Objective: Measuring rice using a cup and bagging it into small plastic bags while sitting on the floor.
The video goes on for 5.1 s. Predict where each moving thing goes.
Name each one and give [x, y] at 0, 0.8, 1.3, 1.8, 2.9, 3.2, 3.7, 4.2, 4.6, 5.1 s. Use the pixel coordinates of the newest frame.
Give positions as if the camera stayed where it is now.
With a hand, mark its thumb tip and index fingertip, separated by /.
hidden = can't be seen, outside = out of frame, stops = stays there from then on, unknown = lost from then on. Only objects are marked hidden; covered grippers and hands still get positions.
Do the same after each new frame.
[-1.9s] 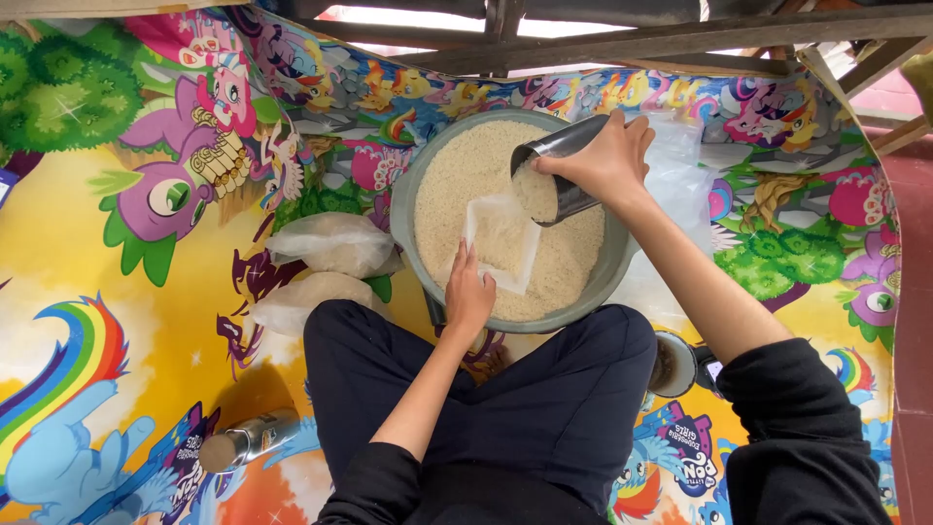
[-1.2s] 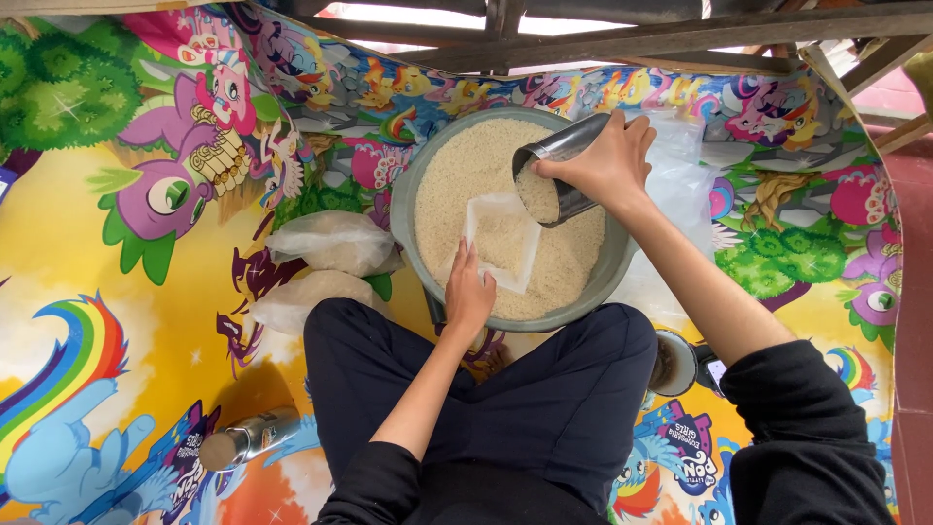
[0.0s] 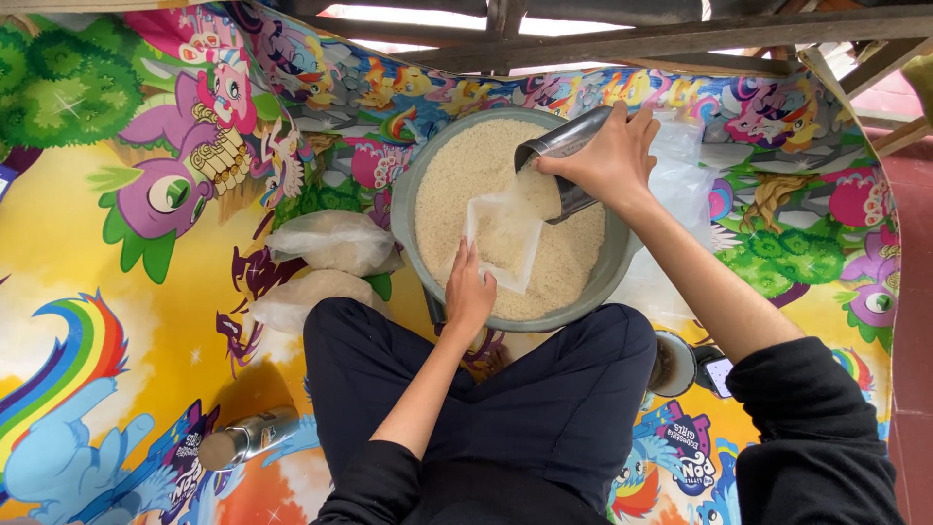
dark metal measuring cup: [566, 163] [566, 150] [564, 146] [564, 167] [563, 159] [563, 155] [564, 146] [566, 134] [563, 142] [560, 145]
right hand: [533, 163]/[614, 107] [533, 148]/[615, 96] [529, 145]/[615, 83] [530, 171]/[611, 101] [528, 165]/[610, 98] [529, 162]/[610, 98] [529, 152]/[613, 89] [532, 143]/[620, 72] [530, 154]/[617, 82] [522, 161]/[608, 85]

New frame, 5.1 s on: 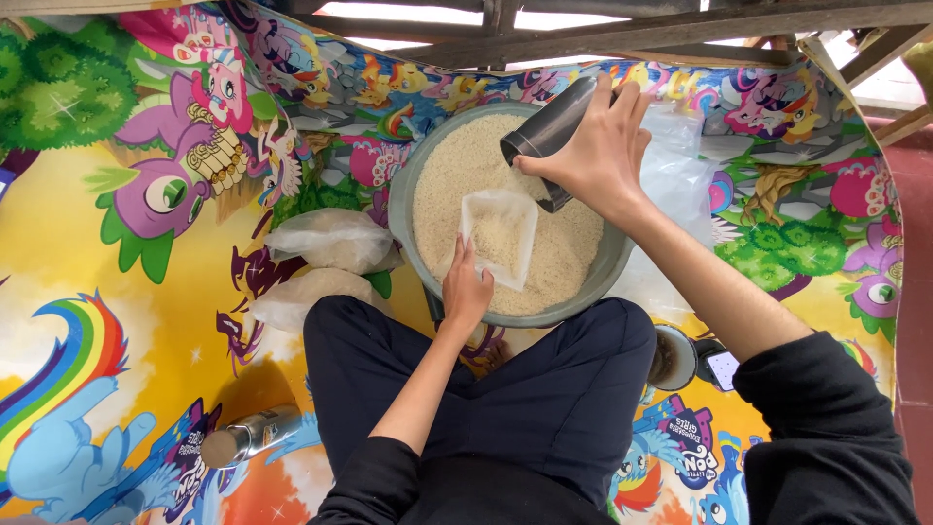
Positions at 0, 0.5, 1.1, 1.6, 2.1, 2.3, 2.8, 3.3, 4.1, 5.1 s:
dark metal measuring cup: [555, 140] [557, 131] [558, 125] [553, 133] [554, 138] [551, 133] [552, 132] [549, 137] [542, 149] [533, 164]
right hand: [518, 156]/[603, 78] [519, 152]/[606, 70] [519, 144]/[606, 62] [514, 157]/[601, 70] [516, 165]/[603, 78] [512, 158]/[598, 69] [513, 161]/[599, 71] [507, 163]/[594, 73] [499, 181]/[583, 86] [506, 217]/[529, 125]

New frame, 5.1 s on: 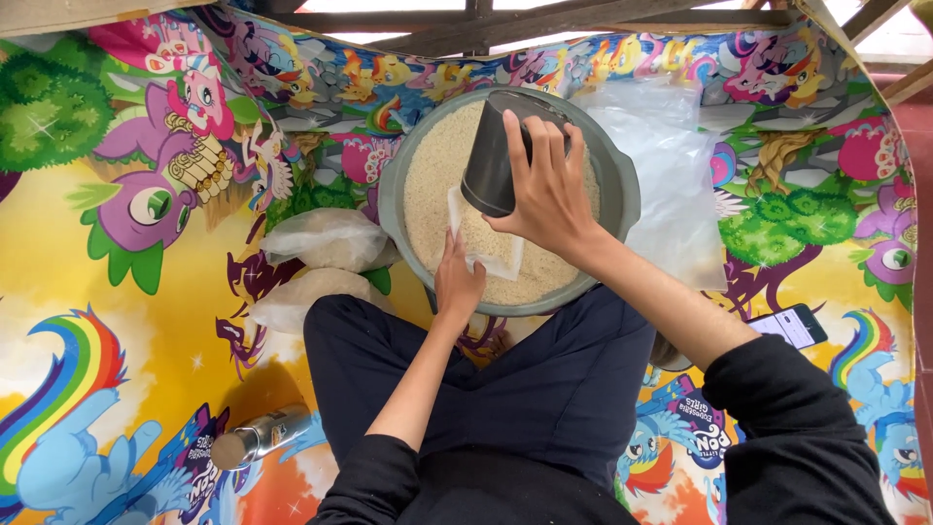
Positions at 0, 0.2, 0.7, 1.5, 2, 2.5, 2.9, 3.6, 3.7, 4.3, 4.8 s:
dark metal measuring cup: [510, 150] [519, 154] [563, 194] [576, 196] stops
small clear plastic bag of rice: [484, 238] [485, 234] [491, 223] [501, 228] [478, 219] [487, 146] [515, 159] [518, 170] [528, 157] [550, 113] [508, 149]
left hand: [475, 263]/[457, 229] [476, 261]/[456, 227] [478, 258]/[443, 220] [472, 251]/[470, 237] [417, 228]/[427, 216] [423, 142]/[430, 142] [456, 153]/[458, 149] [470, 161]/[469, 170] [477, 138]/[478, 151] [510, 77]/[508, 78] [458, 152]/[456, 153]
right hand: [492, 205]/[505, 109] [499, 203]/[539, 110] [577, 168]/[595, 207] [521, 216]/[538, 194] [543, 188]/[535, 193] [559, 127]/[549, 130] [578, 153]/[567, 161] [585, 158]/[574, 168] [594, 149]/[582, 162] [609, 118]/[597, 127] [572, 139]/[562, 149]

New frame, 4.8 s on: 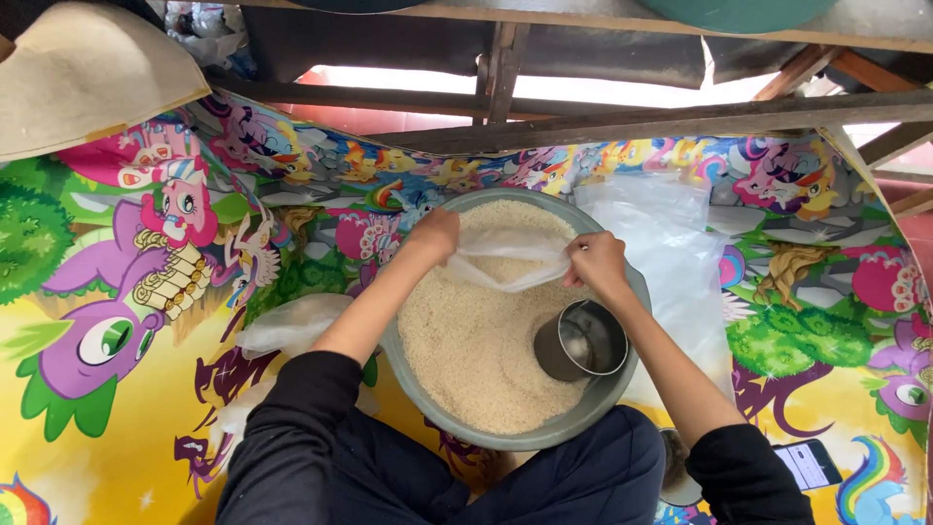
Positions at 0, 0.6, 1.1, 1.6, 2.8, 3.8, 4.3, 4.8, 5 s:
dark metal measuring cup: [580, 341] [580, 341] [580, 341] [580, 341] [580, 341] [428, 319] [433, 332] [453, 351] [467, 351]
small clear plastic bag of rice: [506, 262] [517, 265] [525, 243] [521, 277] [506, 256] stops
green and white enamel mug: [676, 465] [676, 465] [676, 465] [676, 465] [676, 465] [675, 457] [677, 460] [666, 450] [675, 438]
left hand: [451, 242]/[449, 241] [461, 235]/[451, 238] [512, 227]/[475, 196] [468, 267]/[467, 277] [461, 267]/[454, 240] [393, 310]/[385, 303] [398, 318]/[398, 286] [411, 346]/[409, 306] [429, 350]/[418, 312]
right hand: [576, 251]/[564, 257] [594, 242]/[583, 246] [594, 232]/[591, 232] [592, 268]/[596, 267] [598, 267]/[602, 257] [694, 476]/[702, 495] [653, 481]/[659, 491] [654, 473]/[647, 474] [667, 466]/[657, 467]

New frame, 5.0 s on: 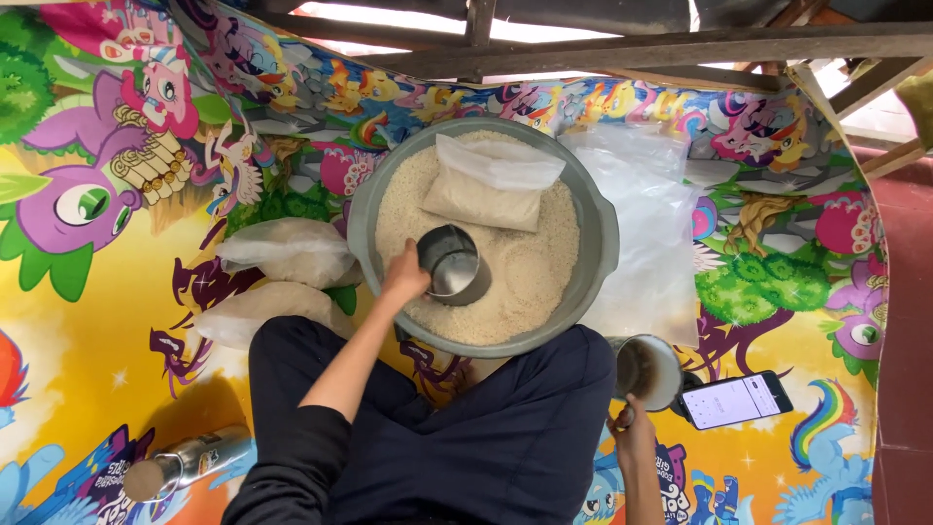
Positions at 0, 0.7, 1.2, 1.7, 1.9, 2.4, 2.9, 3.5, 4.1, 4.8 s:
dark metal measuring cup: [452, 265] [429, 255] [429, 267] [443, 273] [441, 274] [451, 288] [451, 290] [457, 288] [471, 256] [427, 258]
green and white enamel mug: [643, 372] [599, 242] [554, 244] [554, 251] [552, 251] [547, 254] [538, 270] [534, 274] [520, 275] [519, 270]
left hand: [417, 276]/[409, 242] [394, 256]/[389, 228] [399, 267]/[395, 248] [406, 271]/[399, 258] [405, 273]/[399, 260] [418, 296]/[407, 280] [416, 295]/[406, 280] [429, 294]/[417, 280] [447, 263]/[434, 252] [397, 265]/[387, 243]
right hand: [634, 395]/[625, 399] [576, 285]/[600, 287] [554, 275]/[537, 288] [549, 280]/[537, 290] [547, 279]/[534, 290] [543, 280]/[531, 288] [526, 290]/[522, 297] [509, 299]/[523, 291] [536, 291]/[555, 301] [547, 281]/[571, 280]

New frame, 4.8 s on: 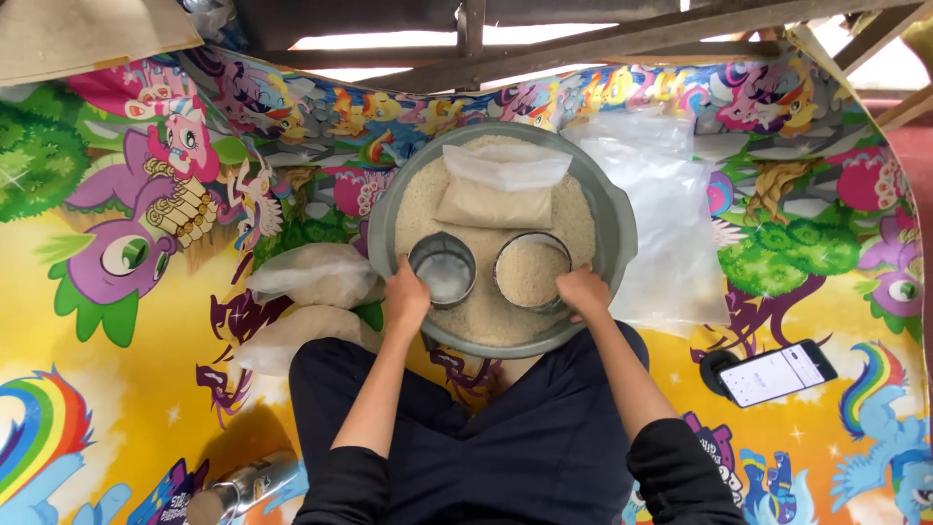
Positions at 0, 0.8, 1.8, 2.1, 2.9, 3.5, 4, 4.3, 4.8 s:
dark metal measuring cup: [442, 270] [458, 282] [480, 283] [478, 280] [478, 282] [483, 281] [475, 291] stops
green and white enamel mug: [532, 271] [560, 267] [575, 271] [573, 271] [558, 280] [561, 286] stops
left hand: [413, 280]/[401, 260] [431, 295]/[412, 259] [456, 293]/[437, 262] [462, 281]/[438, 256] [510, 299]/[473, 267] [513, 299]/[482, 282] [444, 363]/[427, 330] [401, 398]/[408, 386] [422, 379]/[431, 367]
right hand: [561, 278]/[585, 274] [580, 289]/[605, 285] [592, 301]/[593, 301] [592, 300]/[594, 303] [576, 310]/[579, 314] [578, 313]/[581, 315] [588, 310]/[579, 316] [587, 316]/[580, 317] [594, 312]/[587, 313]

